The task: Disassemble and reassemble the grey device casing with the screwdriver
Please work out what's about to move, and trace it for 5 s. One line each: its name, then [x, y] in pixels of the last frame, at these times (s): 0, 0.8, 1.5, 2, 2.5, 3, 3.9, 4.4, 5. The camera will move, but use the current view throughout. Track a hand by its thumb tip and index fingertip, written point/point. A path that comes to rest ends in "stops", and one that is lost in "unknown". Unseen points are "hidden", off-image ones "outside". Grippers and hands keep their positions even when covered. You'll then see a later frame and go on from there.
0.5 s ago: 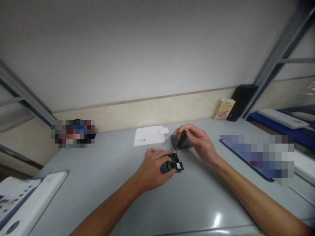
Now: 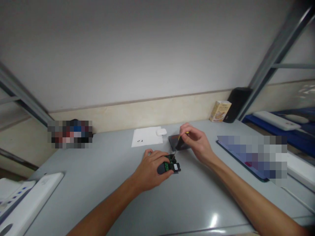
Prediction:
right hand: [183, 134]/[180, 136] [181, 135]/[179, 132] [181, 135]/[178, 133] [183, 134]/[176, 133] [180, 136]/[178, 138] [183, 133]/[175, 130] stops

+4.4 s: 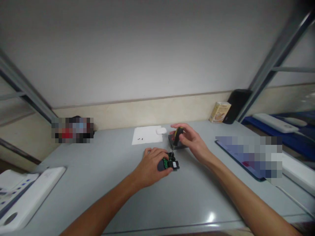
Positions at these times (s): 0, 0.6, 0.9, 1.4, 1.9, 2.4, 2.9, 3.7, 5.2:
right hand: [180, 134]/[176, 127] [181, 132]/[177, 127] [182, 134]/[178, 128] [181, 135]/[178, 130] [180, 135]/[178, 130] [181, 135]/[179, 134] [181, 134]/[175, 132] [182, 133]/[177, 128] [179, 139]/[174, 133]

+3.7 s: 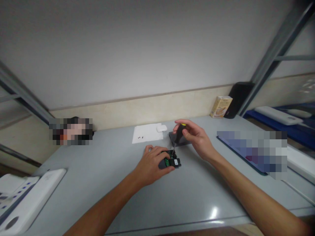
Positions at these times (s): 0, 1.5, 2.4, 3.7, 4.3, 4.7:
left hand: [174, 169]/[171, 161] [173, 169]/[170, 155] [174, 169]/[171, 160] [174, 169]/[171, 160] [173, 169]/[172, 153] [172, 166]/[173, 154]
right hand: [182, 130]/[176, 125] [179, 136]/[174, 130] [182, 130]/[179, 129] [182, 132]/[178, 128] [177, 136]/[174, 129] [178, 136]/[176, 128]

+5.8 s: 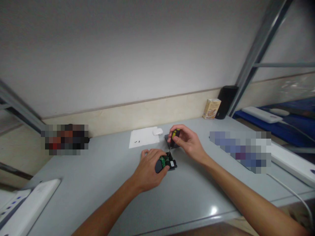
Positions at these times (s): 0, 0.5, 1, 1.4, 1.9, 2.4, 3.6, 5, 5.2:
black and yellow screwdriver: [173, 138] [173, 139] [173, 139] [175, 137] [177, 133] [168, 138] [165, 141] [153, 137] [153, 138]
left hand: [167, 166]/[168, 158] [167, 167]/[168, 158] [167, 166]/[168, 158] [163, 159]/[165, 158] [151, 139]/[151, 140] [151, 143]/[152, 145] [153, 153]/[155, 158] [153, 152]/[153, 160] [153, 152]/[153, 160]
right hand: [173, 138]/[171, 131] [172, 138]/[170, 132] [173, 138]/[171, 132] [177, 132]/[177, 127] [180, 125]/[182, 121] [167, 138]/[169, 132] [164, 140]/[165, 133] [150, 132]/[147, 130] [152, 132]/[144, 131]

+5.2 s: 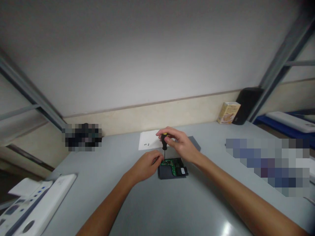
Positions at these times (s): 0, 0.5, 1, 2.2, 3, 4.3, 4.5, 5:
right hand: [163, 137]/[156, 136] [167, 134]/[163, 135] [168, 135]/[167, 137] [172, 132]/[168, 136] [166, 141]/[160, 138] [168, 139]/[165, 138] [170, 135]/[163, 135] [165, 141]/[163, 133]

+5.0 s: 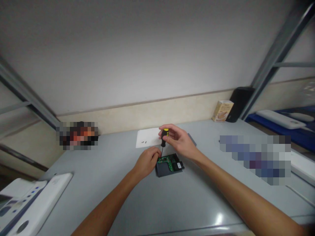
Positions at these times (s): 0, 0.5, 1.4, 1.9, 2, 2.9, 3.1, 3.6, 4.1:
black and yellow screwdriver: [164, 140] [166, 137] [166, 138] [176, 130] [183, 128] [182, 152] [188, 157] [202, 169] [200, 157]
grey casing half: [166, 167] [166, 167] [167, 167] [165, 167] [165, 167] [166, 166] [164, 167] [157, 161] [163, 162]
green circuit board: [172, 163] [172, 163] [172, 162] [172, 162] [172, 162] [171, 162] [170, 164] [189, 171] [184, 175]
left hand: [157, 153]/[161, 159] [160, 156]/[162, 156] [160, 155]/[162, 158] [159, 153]/[159, 156] [157, 147]/[157, 150] [165, 183]/[168, 159] [162, 178]/[166, 156] [151, 172]/[158, 154] [170, 175]/[173, 167]
right hand: [163, 138]/[160, 130] [167, 132]/[164, 126] [165, 134]/[164, 128] [178, 124]/[178, 118] [187, 121]/[187, 116] [176, 163]/[173, 155] [179, 177]/[171, 160] [205, 181]/[190, 166] [193, 159]/[185, 148]

